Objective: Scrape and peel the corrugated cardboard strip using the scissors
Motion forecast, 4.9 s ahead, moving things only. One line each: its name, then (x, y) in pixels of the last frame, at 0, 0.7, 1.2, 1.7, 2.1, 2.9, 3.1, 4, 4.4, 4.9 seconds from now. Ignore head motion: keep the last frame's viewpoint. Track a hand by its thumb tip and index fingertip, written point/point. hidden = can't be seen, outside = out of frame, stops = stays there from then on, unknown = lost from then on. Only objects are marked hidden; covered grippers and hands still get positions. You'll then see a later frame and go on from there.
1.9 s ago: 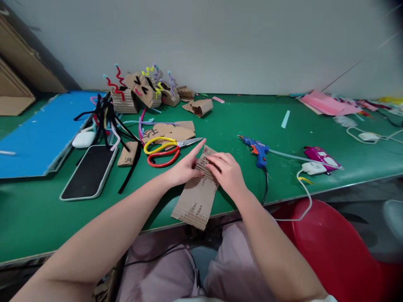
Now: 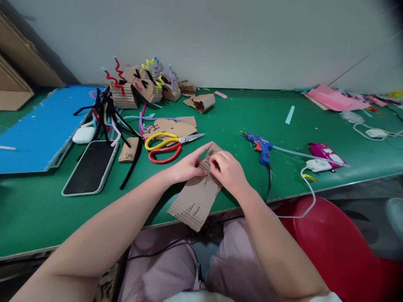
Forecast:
corrugated cardboard strip: (200, 190) (205, 185) (204, 187) (202, 188) (197, 180) (171, 190) stops
red and yellow scissors: (173, 144) (173, 144) (171, 145) (179, 137) (271, 170) (264, 202) (258, 216) (233, 224) stops
left hand: (206, 174)/(212, 143) (211, 166)/(214, 153) unknown
right hand: (213, 162)/(210, 166) (203, 143)/(198, 139) (145, 142)/(152, 141) (173, 127)/(177, 135) (284, 187)/(268, 194) (271, 223)/(272, 200) (253, 237)/(262, 209) (232, 236)/(238, 215) stops

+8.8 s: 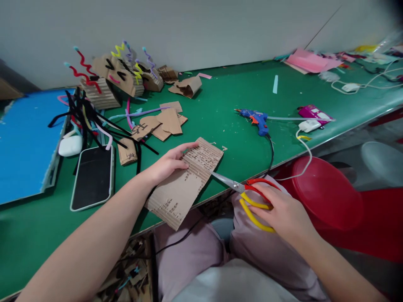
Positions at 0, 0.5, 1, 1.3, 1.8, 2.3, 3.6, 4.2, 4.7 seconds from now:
red and yellow scissors: (249, 194) (250, 193) (249, 193) (248, 192) (246, 192) (246, 191) (240, 189) (240, 189) (238, 187)
left hand: (190, 167)/(201, 145) (190, 167)/(201, 144) (190, 167)/(200, 144) (191, 167)/(201, 144) (190, 168)/(201, 145) (199, 168)/(201, 140) (199, 171)/(203, 142) stops
right hand: (252, 202)/(252, 187) (253, 203)/(255, 185) (252, 204)/(253, 186) (249, 201)/(253, 183) (250, 202)/(250, 185) (248, 202)/(250, 183) (245, 198)/(245, 180) (244, 199)/(242, 181) (241, 196)/(242, 178)

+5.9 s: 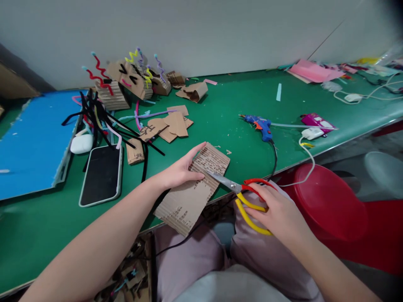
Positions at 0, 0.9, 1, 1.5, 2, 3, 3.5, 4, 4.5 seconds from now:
red and yellow scissors: (244, 195) (240, 194) (242, 193) (244, 194) (240, 191) (238, 189) stops
left hand: (207, 175)/(207, 143) (207, 178)/(209, 144) (207, 176)/(209, 143) (206, 177)/(209, 144) (206, 176)/(207, 143) (206, 171)/(198, 140) (207, 169)/(206, 170) stops
right hand: (249, 204)/(249, 186) (246, 204)/(243, 187) (247, 203)/(245, 186) (249, 204)/(248, 186) (243, 203)/(243, 184) (241, 197)/(243, 182) (237, 197)/(243, 180) (241, 195)/(244, 181) (241, 197)/(243, 181)

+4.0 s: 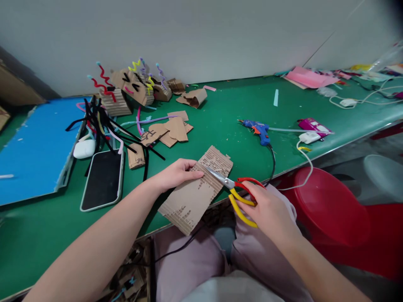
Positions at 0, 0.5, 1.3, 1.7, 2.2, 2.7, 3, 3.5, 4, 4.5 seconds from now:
red and yellow scissors: (238, 190) (237, 192) (234, 189) (249, 188) (258, 198) (259, 199) (258, 200) (260, 201) (257, 201) (256, 201)
left hand: (206, 175)/(208, 174) (207, 176)/(208, 176) (208, 176)/(209, 178) (206, 171)/(206, 172) (203, 167)/(206, 158) stops
right hand: (241, 199)/(243, 185) (240, 201)/(242, 185) (237, 196)/(239, 183) (243, 200)/(251, 178) (258, 204)/(263, 189) (260, 206)/(264, 191) (260, 206)/(264, 191) (261, 208)/(265, 192) (261, 207)/(263, 192) (258, 208)/(260, 193)

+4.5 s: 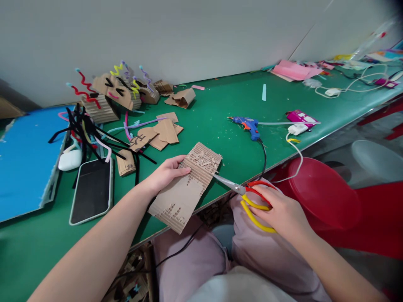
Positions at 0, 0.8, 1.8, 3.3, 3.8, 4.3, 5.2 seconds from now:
red and yellow scissors: (249, 196) (251, 193) (243, 194) (249, 194) (243, 192) stops
right hand: (252, 203)/(252, 188) (250, 201)/(254, 185) (245, 202)/(245, 186) (248, 202)/(252, 184) (244, 200)/(246, 183) (243, 200)/(244, 183) (241, 201)/(245, 183)

